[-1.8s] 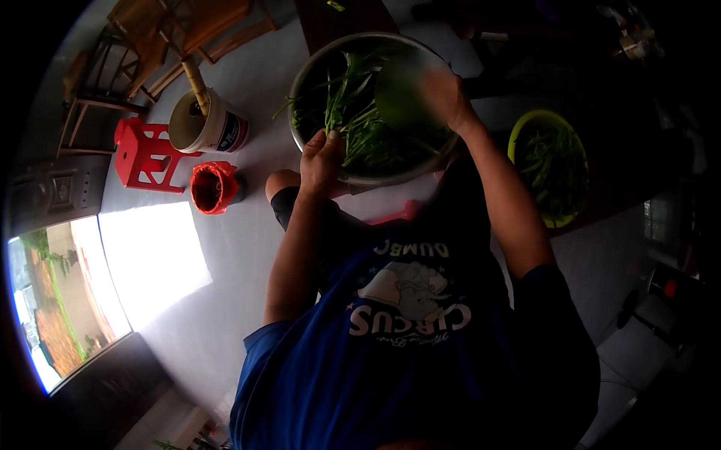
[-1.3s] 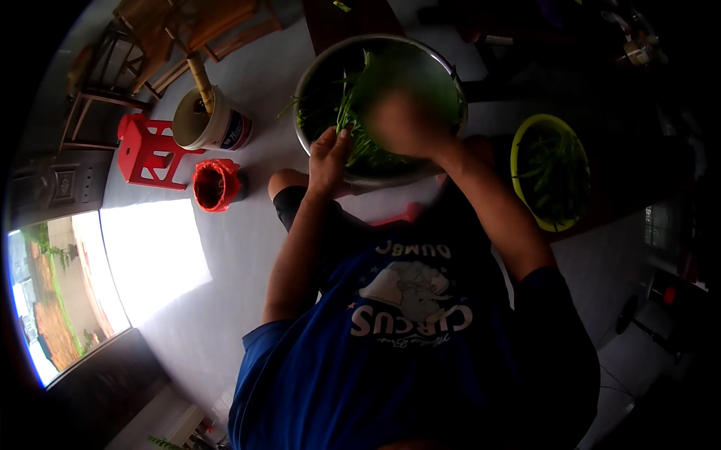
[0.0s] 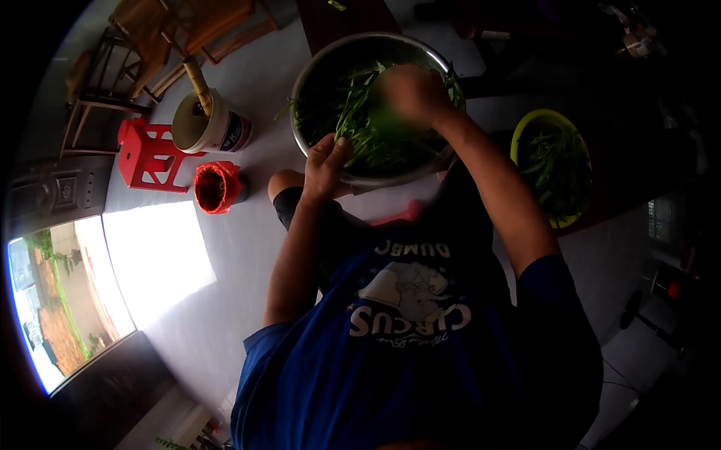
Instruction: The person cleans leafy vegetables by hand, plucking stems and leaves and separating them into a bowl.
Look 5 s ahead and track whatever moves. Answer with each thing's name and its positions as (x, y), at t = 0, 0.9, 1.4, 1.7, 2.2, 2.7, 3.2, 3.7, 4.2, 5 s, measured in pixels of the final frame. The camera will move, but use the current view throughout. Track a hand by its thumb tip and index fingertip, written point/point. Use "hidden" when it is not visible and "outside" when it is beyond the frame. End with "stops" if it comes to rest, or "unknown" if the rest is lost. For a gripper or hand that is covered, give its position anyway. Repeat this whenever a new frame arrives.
bunch of water spinach stems: (360, 98) (375, 96) (376, 89) (370, 96) (441, 110) (569, 164) (562, 158) stops
left hand: (344, 139)/(354, 141) (354, 132)/(349, 141) (354, 133)/(350, 143) (357, 135)/(354, 142) (363, 130)/(362, 137) (390, 147)/(376, 134) (397, 148)/(390, 120) (395, 150)/(391, 122) (393, 149)/(389, 122) (395, 155)/(390, 125)
right hand: (386, 92)/(386, 82) (406, 87)/(415, 88) (370, 117)/(372, 113) (371, 125)/(376, 124) (445, 69)/(437, 75) (597, 123)/(596, 125) (582, 145)/(585, 148) (559, 153)/(580, 156) (558, 151)/(583, 161) (557, 151)/(576, 150)

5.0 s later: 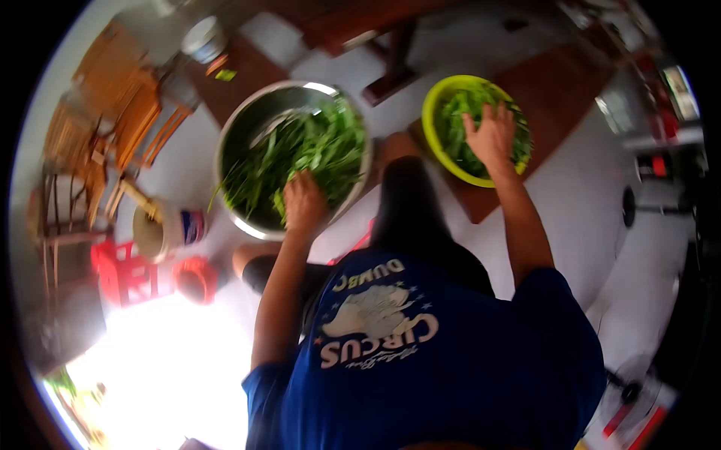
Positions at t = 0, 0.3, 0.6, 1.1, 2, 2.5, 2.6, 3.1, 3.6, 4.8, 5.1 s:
bunch of water spinach stems: hidden hidden hidden (254, 174) (251, 156) (246, 161) (240, 164) (236, 164) (236, 162) (241, 171) (254, 172)
left hand: (322, 195)/(305, 171) (324, 195)/(303, 170) (313, 205)/(304, 182) (256, 198)/(253, 198) (250, 196)/(251, 188) (265, 195)/(267, 192) (265, 196)/(266, 193) stops
right hand: (468, 115)/(487, 103) (328, 170)/(307, 156) (320, 184)/(297, 173) (324, 185)/(302, 175) (299, 191)/(289, 181) (281, 194)/(275, 189) (278, 199)/(272, 193) (267, 202)/(262, 188) (275, 196)/(274, 191) (270, 174)/(267, 162) (277, 197)/(271, 188)

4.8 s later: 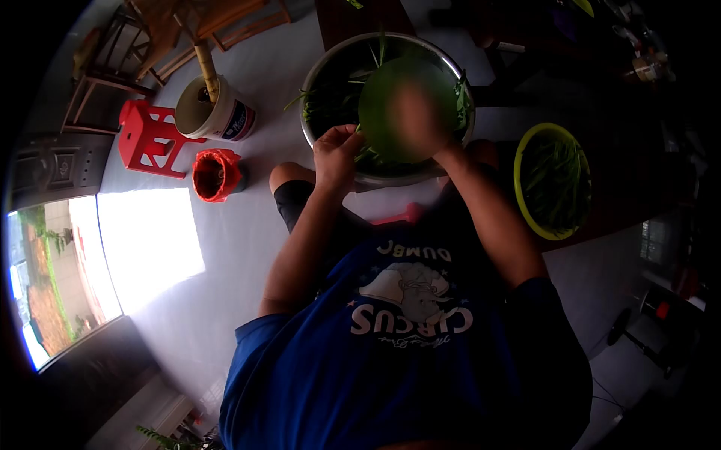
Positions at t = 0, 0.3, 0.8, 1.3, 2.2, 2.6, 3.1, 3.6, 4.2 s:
bunch of water spinach stems: (372, 88) (382, 96) (396, 101) (475, 105) (570, 179) (555, 160) (561, 163) (561, 163) hidden
bunch of water spinach stems: hidden hidden hidden hidden hidden hidden hidden (340, 100) (369, 88)
left hand: (360, 131)/(360, 130) (363, 128)/(359, 128) (373, 137)/(369, 138) (385, 156)/(384, 148) (366, 123)/(368, 114) (333, 105)/(332, 100) (321, 105)/(321, 100) (327, 111)/(322, 109) (329, 105)/(325, 101)
right hand: (384, 108)/(387, 97) (374, 133)/(372, 122) (379, 131)/(385, 132) (507, 78)/(493, 73) (582, 159)/(586, 149) (541, 166)/(566, 163) (544, 163)/(576, 163) (468, 152)/(491, 125) (388, 164)/(390, 131)

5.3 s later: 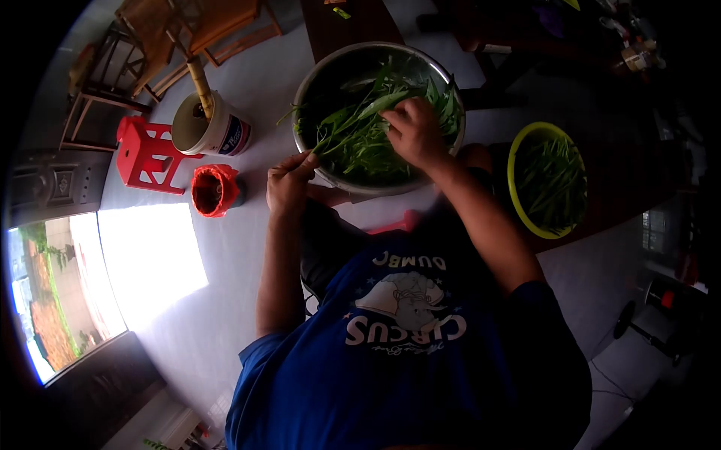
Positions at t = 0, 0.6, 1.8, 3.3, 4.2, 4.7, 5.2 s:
bunch of water spinach stems: (358, 116) (353, 126) (359, 123) (365, 121) (368, 118) (383, 118) (485, 127)
left hand: (312, 157)/(313, 154) (310, 151)/(313, 146) (321, 155)/(322, 146) (339, 141)/(337, 130) (341, 133)/(338, 131) (357, 134)/(358, 133) (382, 159)/(379, 152)
right hand: (389, 124)/(382, 113) (388, 137)/(383, 125) (394, 124)/(392, 118) (362, 129)/(357, 126) (394, 109)/(395, 109) (376, 132)/(383, 133) (513, 76)/(503, 78)

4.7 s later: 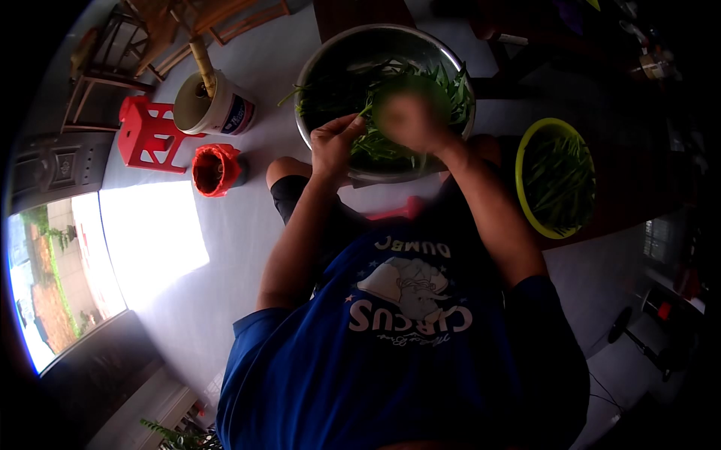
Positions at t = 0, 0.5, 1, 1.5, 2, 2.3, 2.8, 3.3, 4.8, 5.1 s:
bunch of water spinach stems: (389, 103) (500, 123) (569, 172) (569, 164) (573, 172) (573, 172) (573, 172) hidden hidden hidden
bunch of water spinach stems: hidden hidden hidden hidden (340, 81) (339, 78) (359, 79) (369, 81) (392, 101) (395, 99)
left hand: (361, 119)/(362, 117) (387, 145)/(384, 138) (345, 110)/(344, 105) (326, 93)/(320, 86) (314, 88)/(307, 85) (310, 78)/(306, 77) (331, 105)/(332, 112) (336, 119)/(344, 123) (371, 139)/(369, 136) (368, 134)/(363, 130)
right hand: (382, 118)/(388, 119) (530, 69)/(519, 70) (588, 157)/(593, 157) (564, 158)/(586, 162) (577, 164)/(596, 165) (581, 165)/(599, 166) (522, 134)/(535, 126) (394, 110)/(395, 106) (429, 106)/(432, 85) (408, 121)/(404, 115)

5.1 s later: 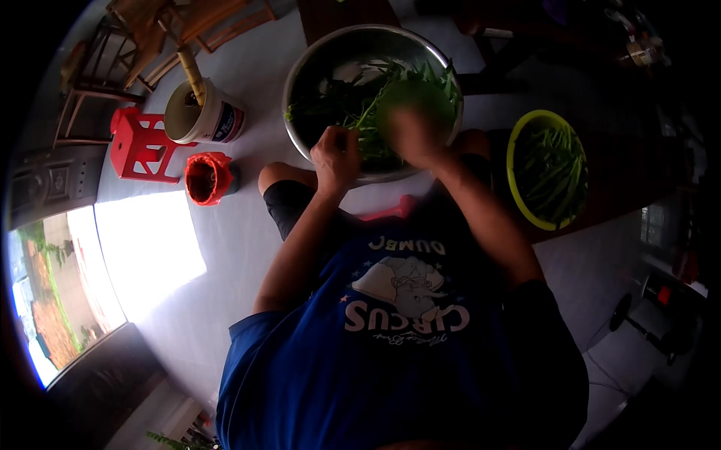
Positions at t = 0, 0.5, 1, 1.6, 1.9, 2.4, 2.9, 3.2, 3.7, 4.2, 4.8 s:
bunch of water spinach stems: (381, 99) (382, 102) (381, 106) (381, 103) (377, 101) (389, 106) (397, 106) (435, 96) (480, 101) (411, 113) (401, 110)
left hand: (356, 135)/(350, 131) (355, 145)/(347, 134) (353, 151)/(353, 142) (341, 150)/(338, 135) (338, 149)/(333, 134) (346, 151)/(341, 137) (360, 146)/(355, 133) (374, 148)/(377, 138) (325, 110)/(326, 100) (309, 106)/(306, 106) (303, 86)/(298, 84)
right hand: (394, 120)/(390, 114) (397, 100)/(400, 95) (394, 106)/(395, 104) (435, 81)/(437, 80) (412, 111)/(417, 108) (363, 148)/(351, 137) (371, 138)/(371, 125) (481, 65)/(472, 62) (533, 80)/(525, 74) (373, 137)/(373, 126) (375, 142)/(376, 138)

